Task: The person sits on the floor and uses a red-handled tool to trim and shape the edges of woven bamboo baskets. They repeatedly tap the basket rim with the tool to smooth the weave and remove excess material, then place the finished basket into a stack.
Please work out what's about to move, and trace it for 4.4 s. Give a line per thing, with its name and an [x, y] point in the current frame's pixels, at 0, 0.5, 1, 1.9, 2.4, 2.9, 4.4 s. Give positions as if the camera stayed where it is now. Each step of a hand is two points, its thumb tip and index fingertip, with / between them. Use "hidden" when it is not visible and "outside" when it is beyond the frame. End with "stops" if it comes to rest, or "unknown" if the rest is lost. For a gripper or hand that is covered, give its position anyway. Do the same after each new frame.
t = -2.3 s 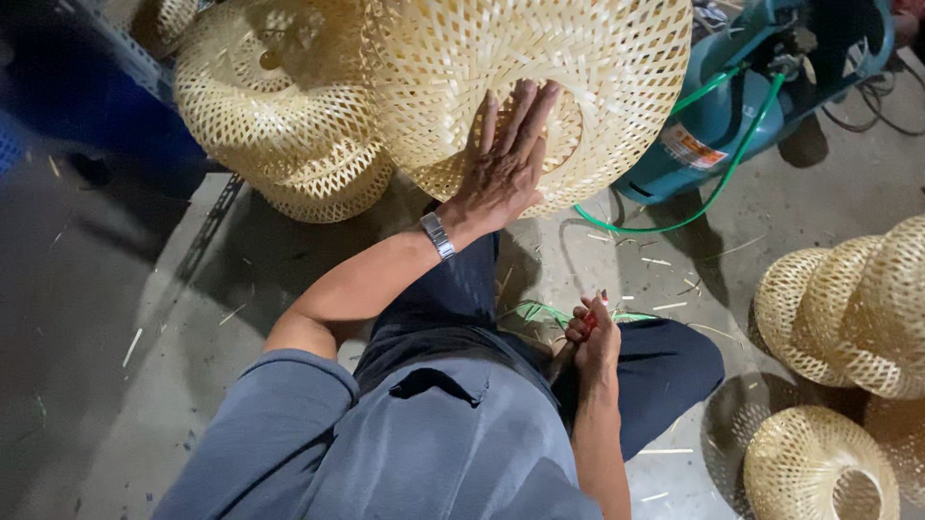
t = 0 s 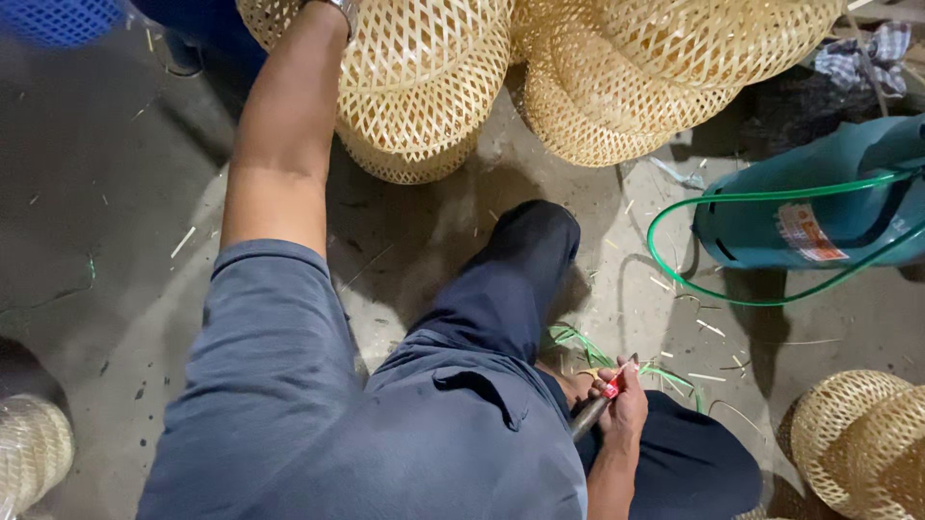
round woven bamboo basket: hidden hidden [359, 19] [341, 31] [332, 38] stops
red-handled knife: [607, 394] [603, 391] [607, 389] [628, 414] [606, 425] [608, 424] [837, 508]
right hand: [631, 363]/[619, 359] [624, 357]/[613, 352] [625, 362]/[616, 360] [646, 388]/[628, 377] [626, 386]/[607, 376] [621, 389]/[602, 379] [816, 479]/[816, 483]

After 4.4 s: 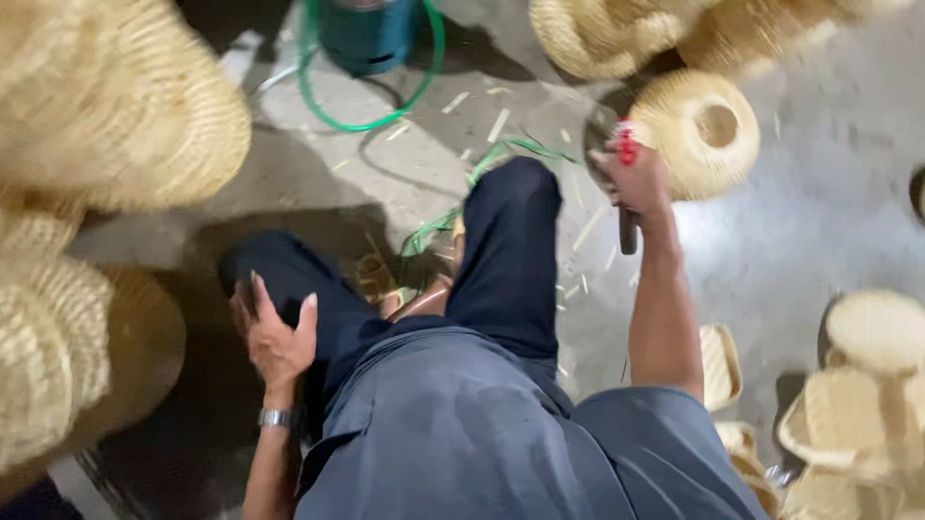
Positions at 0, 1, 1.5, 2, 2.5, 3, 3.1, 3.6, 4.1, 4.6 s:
round woven bamboo basket: [694, 133] [736, 176] [735, 201] [593, 265] [569, 169] [163, 166] [120, 194] [107, 260] [225, 205] [205, 225]
red-handled knife: [626, 159] [727, 177] [719, 189] [642, 275] [614, 264] [344, 296] [422, 259] [345, 256] [392, 271] [364, 331]
right hand: [596, 156]/[603, 155] [718, 169]/[751, 157] [704, 183]/[726, 186] [625, 261]/[626, 282] [580, 249]/[578, 252] [282, 297]/[327, 247] [344, 263]/[383, 230] [320, 267]/[327, 251] [358, 277]/[373, 279] [318, 345]/[345, 287]

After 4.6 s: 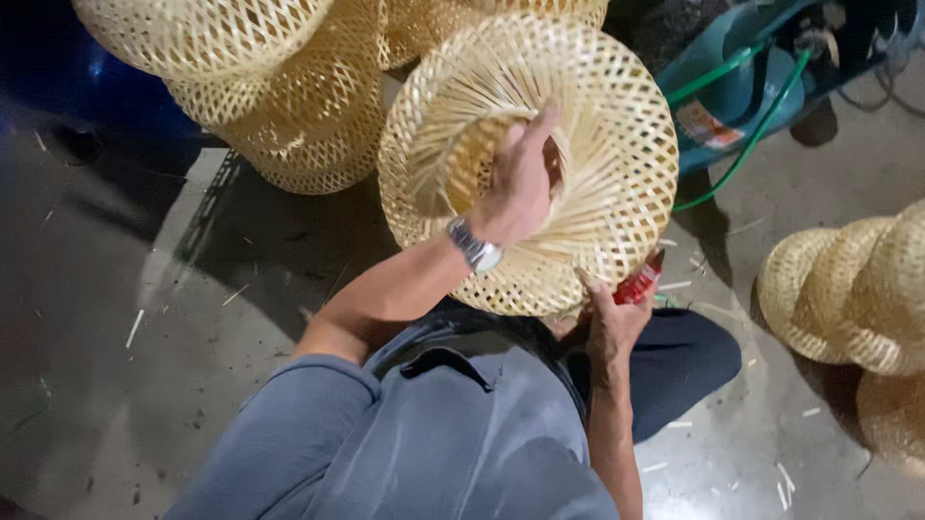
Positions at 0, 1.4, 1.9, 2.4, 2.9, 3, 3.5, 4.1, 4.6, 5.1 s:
round woven bamboo basket: [528, 165] [543, 126] [546, 125] [546, 116] [554, 138] [548, 137] [540, 144] [551, 142] [559, 149] [559, 151]
red-handled knife: [630, 289] [643, 298] [643, 298] [634, 302] [655, 240] [653, 236] [644, 234] [698, 244] [693, 234] [682, 249]
left hand: [552, 105]/[549, 140] [565, 84]/[560, 107] [565, 75]/[561, 99] [576, 80]/[569, 105] [594, 113]/[567, 148] [593, 114]/[568, 145] [579, 123]/[551, 148] [574, 130]/[569, 134] [573, 144]/[582, 139] [555, 131]/[558, 121]
right hand: [593, 277]/[632, 252] [668, 279]/[636, 271] [665, 279]/[635, 275] [654, 278]/[629, 273] [612, 225]/[651, 202] [615, 225]/[652, 197] [602, 229]/[636, 202] [657, 218]/[686, 196] [640, 217]/[683, 200] [632, 230]/[666, 216]

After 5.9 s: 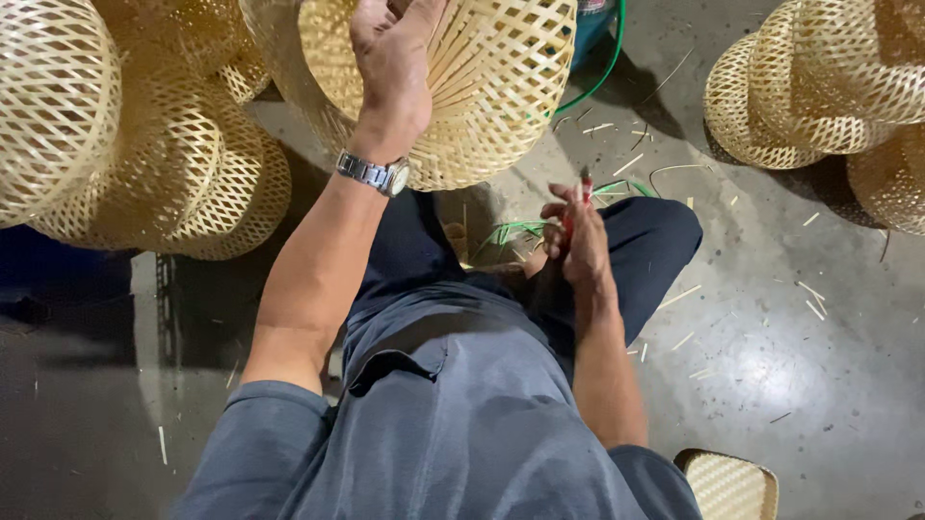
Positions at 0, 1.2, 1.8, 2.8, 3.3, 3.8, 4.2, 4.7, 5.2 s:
round woven bamboo basket: [412, 65] [450, 71] [446, 68] [438, 71] [407, 66] [443, 75] [438, 68] [439, 75] [433, 76]
red-handled knife: [574, 217] [579, 194] [566, 166] [569, 160] [631, 194] [582, 161] [572, 156] [597, 184] [537, 164]
left hand: outside [414, 22]/[417, 0] [410, 44]/[411, 27] [452, 78]/[437, 28] [414, 50]/[405, 7] [389, 39]/[392, 6] [391, 43]/[390, 13] [310, 30]/outside [308, 41]/[352, 9]
right hand: [575, 193]/[555, 191] [575, 181]/[574, 155] [553, 175]/[617, 112] [564, 155]/[592, 110] [659, 141]/[686, 113] [575, 164]/[615, 108] [551, 149]/[603, 84] [605, 132]/[635, 91] [530, 175]/[578, 100]

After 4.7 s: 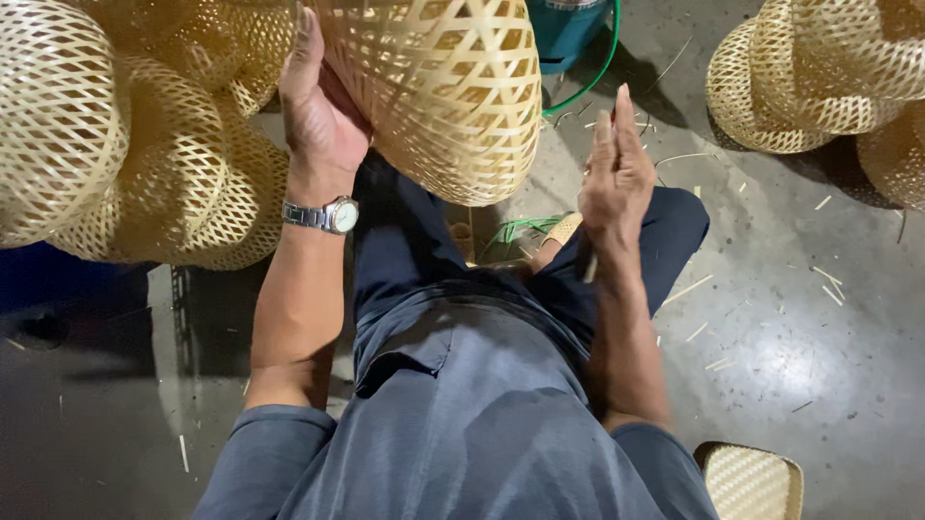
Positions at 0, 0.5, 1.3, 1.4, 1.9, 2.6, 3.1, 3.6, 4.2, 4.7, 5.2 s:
round woven bamboo basket: [431, 81] [425, 81] [419, 81] [418, 81] [438, 86] [425, 90] [457, 84] [446, 66] [498, 51] [460, 76] [475, 92]
red-handled knife: [593, 181] [531, 162] [536, 161] [536, 161] [545, 187] [553, 212] [551, 227] [577, 186] [575, 174] [624, 175] [621, 158]
left hand: [303, 43]/[335, 6] [302, 53]/[344, 21] [307, 52]/[332, 24] [308, 51]/[333, 23] [327, 38]/[362, 18] [416, 18]/[416, 26] [440, 9]/[435, 14] [459, 3]/[465, 19] [525, 73]/[520, 18] outside/[457, 14] [477, 10]/[475, 3]
right hand: [598, 128]/[625, 87] [525, 174]/[568, 98] [517, 169]/[556, 95] [517, 166]/[550, 96] [545, 157]/[555, 117] [560, 166]/[539, 165] [560, 191]/[538, 193] [568, 166]/[561, 173] [609, 127]/[567, 162] [587, 154]/[604, 139] [570, 155]/[595, 131]

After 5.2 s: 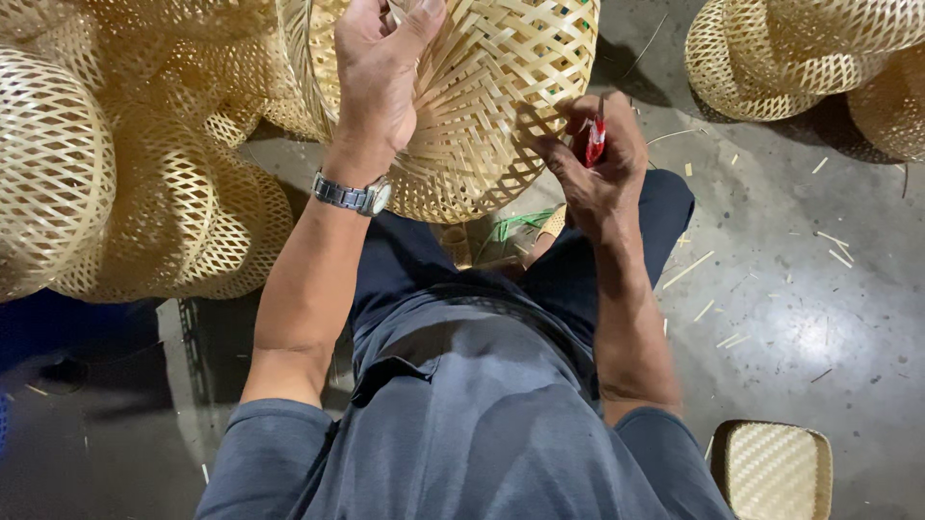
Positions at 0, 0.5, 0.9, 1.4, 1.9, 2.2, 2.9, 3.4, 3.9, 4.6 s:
round woven bamboo basket: [439, 90] [412, 87] [412, 85] [413, 84] [427, 72] [408, 61] [415, 77] [408, 79] [405, 83] [410, 90]
red-handled knife: [596, 142] [567, 161] [574, 152] [561, 156] [587, 169] [597, 155] [596, 129] [583, 143] [586, 152] [555, 166]
left hand: [430, 7]/[428, 0] [435, 26]/outside [448, 28]/outside [452, 35]/[434, 10] outside [411, 3]/outside [424, 23]/outside [429, 34]/[415, 3] [416, 27]/outside [422, 41]/[419, 10]
right hand: [544, 144]/[566, 117] [515, 158]/[539, 136] [525, 145]/[555, 110] [513, 152]/[539, 116] [555, 151]/[564, 133] [564, 141]/[572, 116] [523, 134]/[563, 96] [524, 140]/[549, 110] [543, 135]/[562, 112] [529, 152]/[555, 118]

